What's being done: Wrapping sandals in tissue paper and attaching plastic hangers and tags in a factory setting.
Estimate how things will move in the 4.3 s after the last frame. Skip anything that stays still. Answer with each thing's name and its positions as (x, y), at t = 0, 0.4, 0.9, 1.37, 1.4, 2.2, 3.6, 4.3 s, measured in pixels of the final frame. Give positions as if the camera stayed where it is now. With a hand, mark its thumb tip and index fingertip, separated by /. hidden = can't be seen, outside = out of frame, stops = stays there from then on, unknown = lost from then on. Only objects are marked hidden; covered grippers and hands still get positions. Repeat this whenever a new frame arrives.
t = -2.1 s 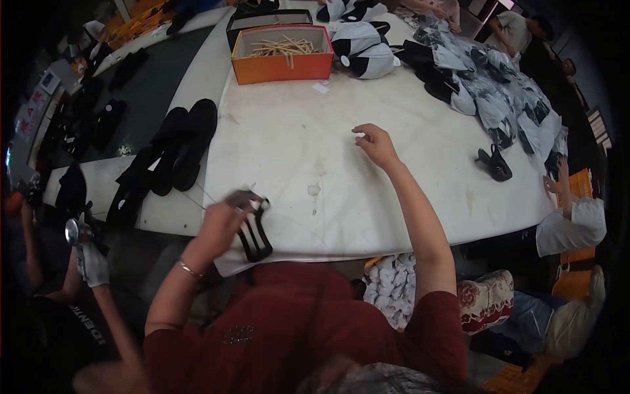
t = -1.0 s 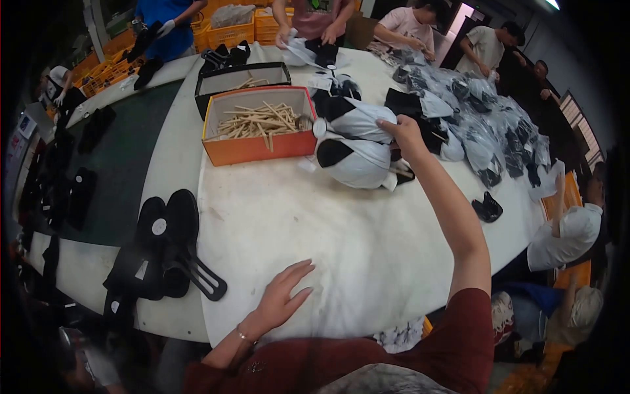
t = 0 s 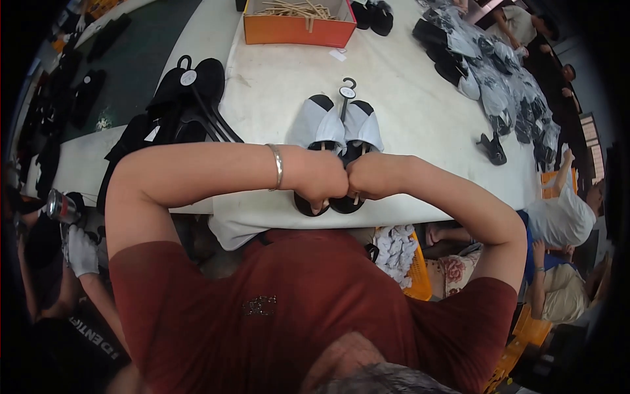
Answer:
black shoe with white tag: (317, 138) (317, 138) (317, 138) (317, 138) (317, 138) (317, 138) (303, 148) (296, 135)
black shoe with round sticker: (358, 143) (358, 143) (358, 143) (358, 143) (358, 143) (358, 143) (350, 157) (346, 155)
black plastic hanger: (345, 113) (345, 113) (345, 113) (345, 113) (345, 113) (343, 127) (318, 205) (318, 205)
wooden stick: (322, 153) (323, 135) (337, 136) (363, 10) outside hidden hidden hidden
wooden stick: (360, 163) (360, 187) (366, 157) (372, 20) (369, 10) hidden hidden hidden
crumpled white paper wad: hidden hidden hidden hidden hidden hidden (295, 131) (387, 160)
crumpled white paper wad: hidden hidden hidden hidden hidden hidden (353, 143) (411, 136)
white tissue sheet: (317, 126) (317, 126) (317, 126) (317, 126) (317, 126) (317, 126) (280, 116) (278, 96)
white tissue sheet: (362, 128) (362, 128) (362, 128) (362, 128) (362, 128) (362, 128) (352, 115) hidden
left hand: (317, 209)/(319, 194) (329, 139)/(330, 127) (350, 137)/(363, 103) (345, 15)/(347, 12) (340, 5)/(340, 3) (329, 242)/(341, 237) (298, 113)/(293, 110) (397, 97)/(393, 100)
right hand: (362, 194)/(360, 194) (365, 201)/(360, 201) (358, 158)/(371, 149) (388, 93)/(403, 57) (390, 98)/(402, 65) (362, 85)/(362, 78) (369, 143)/(361, 137) (416, 145)/(405, 131)

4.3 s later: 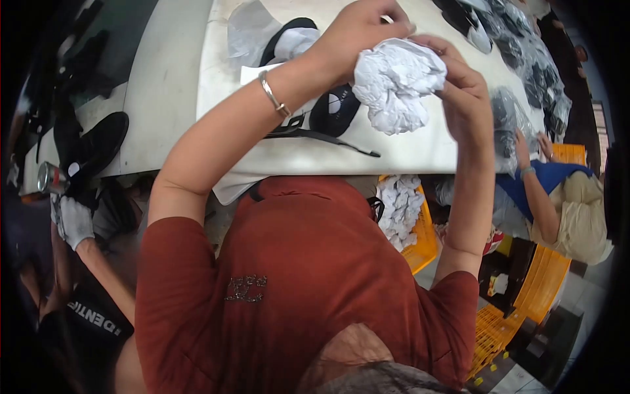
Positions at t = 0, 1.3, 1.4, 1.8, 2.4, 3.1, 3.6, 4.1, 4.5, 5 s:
black shoe with white tag: (283, 59) (283, 59) (283, 59) (283, 59) (283, 59) (273, 65) (267, 65) (296, 65) (267, 58) (94, 103)
black shoe with round sticker: (337, 106) (337, 106) (337, 106) (337, 106) (345, 78) (341, 127) (341, 127) (358, 124) (308, 87) (117, 88)
black plastic hanger: (315, 137) (315, 137) (315, 137) (315, 137) (315, 137) (315, 137) (315, 137) (315, 137) (247, 154) (143, 159)
crumpled white paper wad: (394, 84) (264, 188) (278, 174) (415, 205) (402, 209) hidden hidden hidden hidden hidden
crumpled white paper wad: (423, 69) (409, 219) (409, 206) hidden hidden hidden hidden hidden hidden hidden
white tissue sheet: (254, 34) (254, 34) (254, 34) (254, 34) (254, 34) (254, 34) (356, 24) (458, 5) (441, 53) (519, 107)
white tissue sheet: hidden (408, 81) (408, 81) (408, 81) (354, 67) (335, 26) (372, 18) (448, 86) (453, 106) (523, 138)
left hand: (404, 22)/(399, 27) (278, 181)/(280, 176) (298, 182)/(299, 161) (370, 158)/(384, 122) (343, 111)/(333, 105) (300, 114)/(293, 92) (241, 89)/(237, 74) (315, 160)/(325, 112) (257, 140)/(252, 116) (115, 136)/(102, 126)
right hand: (430, 79)/(415, 62) (406, 226)/(414, 221) (407, 220)/(420, 209) (400, 215)/(419, 199) (376, 78)/(372, 61) (372, 55)/outside (403, 30)/(402, 26) (481, 70)/(488, 68) (466, 105)/(476, 101) (512, 155)/(516, 156)

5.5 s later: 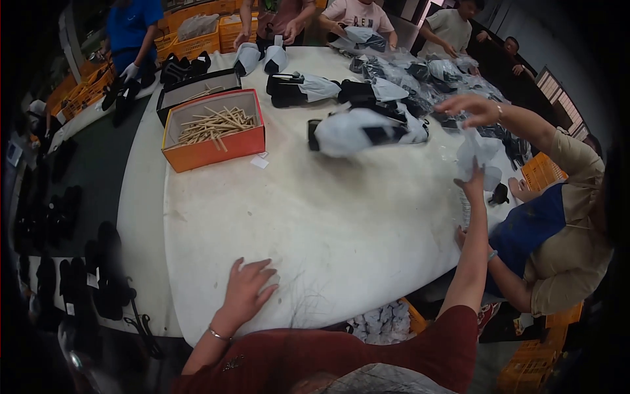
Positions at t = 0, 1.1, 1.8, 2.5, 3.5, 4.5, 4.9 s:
white tissue sheet: (479, 150) (440, 164) hidden hidden hidden hidden hidden
white tissue sheet: (477, 172) (448, 191) hidden hidden hidden hidden hidden
black shoe with white tag: hidden (259, 232) (260, 251) (247, 261) stops
black shoe with round sticker: hidden (283, 260) (286, 283) (271, 301) (271, 301) (271, 301) (290, 281)
black plastic hanger: hidden (302, 223) (265, 265) (265, 265) (265, 265) (234, 294) (220, 284)
wooden stick: hidden (243, 240) (256, 253) (217, 269) hidden hidden hidden
wooden stick: hidden (275, 260) (284, 294) (274, 312) hidden hidden hidden
crumpled white paper wad: hidden hidden hidden hidden hidden (284, 292) (295, 269)
white tissue sheet: hidden (277, 207) (265, 235) (244, 244) (244, 244) (244, 244) (256, 226)
white tissue sheet: hidden (304, 253) (297, 257) (285, 271) (285, 271) (285, 271) (307, 249)
left hand: (272, 288)/(270, 273) (229, 267)/(232, 245) (255, 270)/(253, 253) (202, 278)/(198, 277) (216, 122)/(216, 119) (201, 249)/(204, 237) (250, 234)/(256, 227)
right hand: (464, 173)/(473, 161) (247, 217)/(234, 210) (286, 292)/(287, 289) (276, 309)/(276, 306) (315, 290)/(307, 283) (294, 329)/(282, 318) (301, 273)/(303, 265)

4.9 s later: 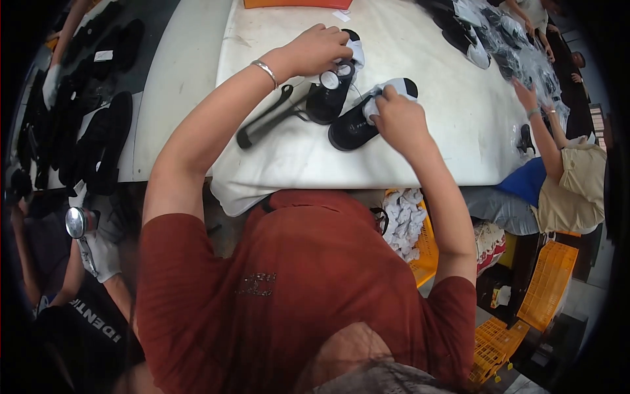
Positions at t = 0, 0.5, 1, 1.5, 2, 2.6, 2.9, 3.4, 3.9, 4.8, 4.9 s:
black shoe with white tag: (333, 84) (340, 73) (340, 73) (340, 73) (340, 73) (340, 73) (340, 73) (340, 73) (338, 62) (326, 65) (335, 65)
black shoe with round sticker: (369, 116) (372, 116) (378, 112) (378, 112) (389, 110) (404, 107) (394, 100) (398, 141) (377, 140) stops
black plastic hanger: (285, 106) (342, 99) (296, 122) (287, 134) stops
crumpled white paper wad: hidden (342, 32) (431, 81) (453, 142) (411, 212) hidden hidden hidden hidden hidden hidden
crumpled white paper wad: (374, 108) (408, 92) (450, 73) (473, 102) (419, 204) hidden hidden hidden hidden hidden hidden
white tissue sheet: (352, 51) (350, 51) (350, 51) (350, 51) (350, 51) (350, 51) (350, 51) (350, 51) (341, 47) (385, 45) (406, 41)
white tissue sheet: (394, 91) (400, 90) (395, 98) (395, 98) (395, 98) (409, 105) (411, 117) (436, 114) (409, 91) (396, 73) (427, 73)
left hand: (335, 64)/(344, 58) (293, 14)/(305, 12) (203, 16)/(206, 10) (353, 113)/(360, 87) (378, 119)/(374, 105) (382, 132)/(372, 126) (375, 129)/(366, 125) (373, 154)/(371, 145) (348, 96)/(341, 90) (319, 74)/(311, 74) (314, 86)/(307, 84)
right hand: (377, 116)/(381, 109) (381, 115)/(378, 112) (462, 67)/(449, 56) (463, 115)/(476, 85) (426, 206)/(437, 200) (430, 144)/(436, 142) (453, 138)/(456, 138) (508, 110)/(508, 104) (357, 71)/(343, 55) (420, 64)/(422, 64) (438, 53)/(436, 55)

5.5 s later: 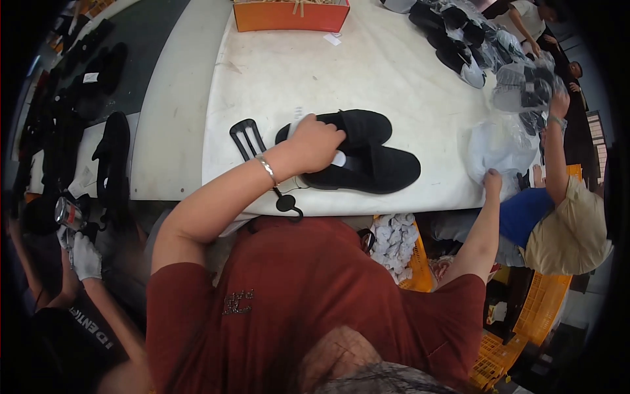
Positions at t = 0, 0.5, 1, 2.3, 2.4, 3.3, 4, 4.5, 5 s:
black shoe with white tag: (345, 128) (163, 110) (155, 129) stops
black shoe with round sticker: (364, 168) (192, 124) stops
tissue-wrapped black shoe with tag: hidden hidden hidden hidden hidden (403, 76) (406, 99) (381, 83) (403, 60)
tissue-wrapped black shoe: hidden hidden hidden hidden hidden (433, 92) (425, 112) (409, 84) (421, 67)
black plastic hanger: hidden hidden hidden hidden hidden (408, 38) (396, 58) (360, 26) (336, 57)
pair of tissue-wrapped black shoes: hidden hidden hidden hidden hidden (381, 80) (368, 110) (328, 97) (351, 80)
pair of tissue-wrapped black shoes: hidden hidden hidden (467, 62) (467, 62) (467, 62) (449, 75) (429, 64) (429, 64)
left hand: (333, 154)/(332, 145) (153, 142)/(149, 129) (265, 29)/(265, 16) (384, 69)/(388, 53) (384, 78)/(387, 59) (350, 69)/(355, 70) (367, 159)/(381, 138) (342, 126)/(349, 106) (344, 104)/(344, 83)
right hand: (490, 174)/(489, 173) (487, 178)/(492, 178) (455, 182)/(464, 172) (435, 29)/(435, 15) (434, 25)/(434, 7) (399, 133)/(392, 113) (433, 84)/(432, 73) (414, 97)/(414, 86) (420, 109)/(423, 73)

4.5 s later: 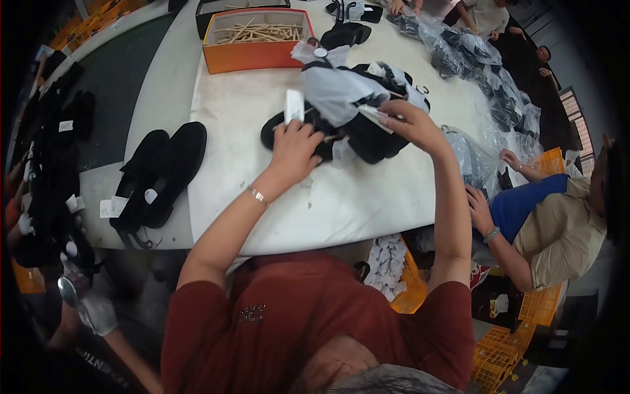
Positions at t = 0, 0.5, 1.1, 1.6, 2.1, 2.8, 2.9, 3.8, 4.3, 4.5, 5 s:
tissue-wrapped black shoe with tag: (349, 113) (368, 86) (265, 200) (260, 208) (258, 197) (254, 201) stops
tissue-wrapped black shoe: (376, 110) (386, 90) (311, 192) (307, 199) (303, 196) (285, 261) (285, 261) (299, 205) (291, 194) (291, 194) (296, 198)
black plastic hanger: (325, 59) (304, 96) (269, 168) (268, 179) (268, 179) (268, 179) (269, 177) (284, 159) (283, 153) (284, 273) (300, 227)
wooden stick: hidden hidden hidden (270, 217) (284, 215) (321, 207) (338, 179) hidden hidden hidden hidden
wooden stick: hidden hidden (318, 213) (319, 213) (310, 211) (330, 209) (346, 183) hidden hidden hidden hidden
pair of tissue-wrapped black shoes: (300, 136) (323, 113) (323, 121) stops
left hand: (317, 160)/(321, 140) (316, 139)/(314, 118) (291, 246)/(290, 230) (284, 268)/(287, 262) (276, 267)/(272, 257) (315, 224)/(300, 212) (323, 203)/(323, 152) (274, 145)/(281, 133) (321, 239)/(334, 233) (316, 256)/(328, 236) (263, 188)/(264, 179)
right hand: (382, 123)/(381, 112) (390, 131)/(389, 95) (310, 268)/(307, 235) (349, 243)/(339, 241) (327, 258)/(325, 246) (295, 208)/(291, 185) (298, 182)/(303, 182) (322, 200)/(317, 186) (292, 189)/(292, 183) (316, 303)/(304, 295) (309, 176)/(304, 172)

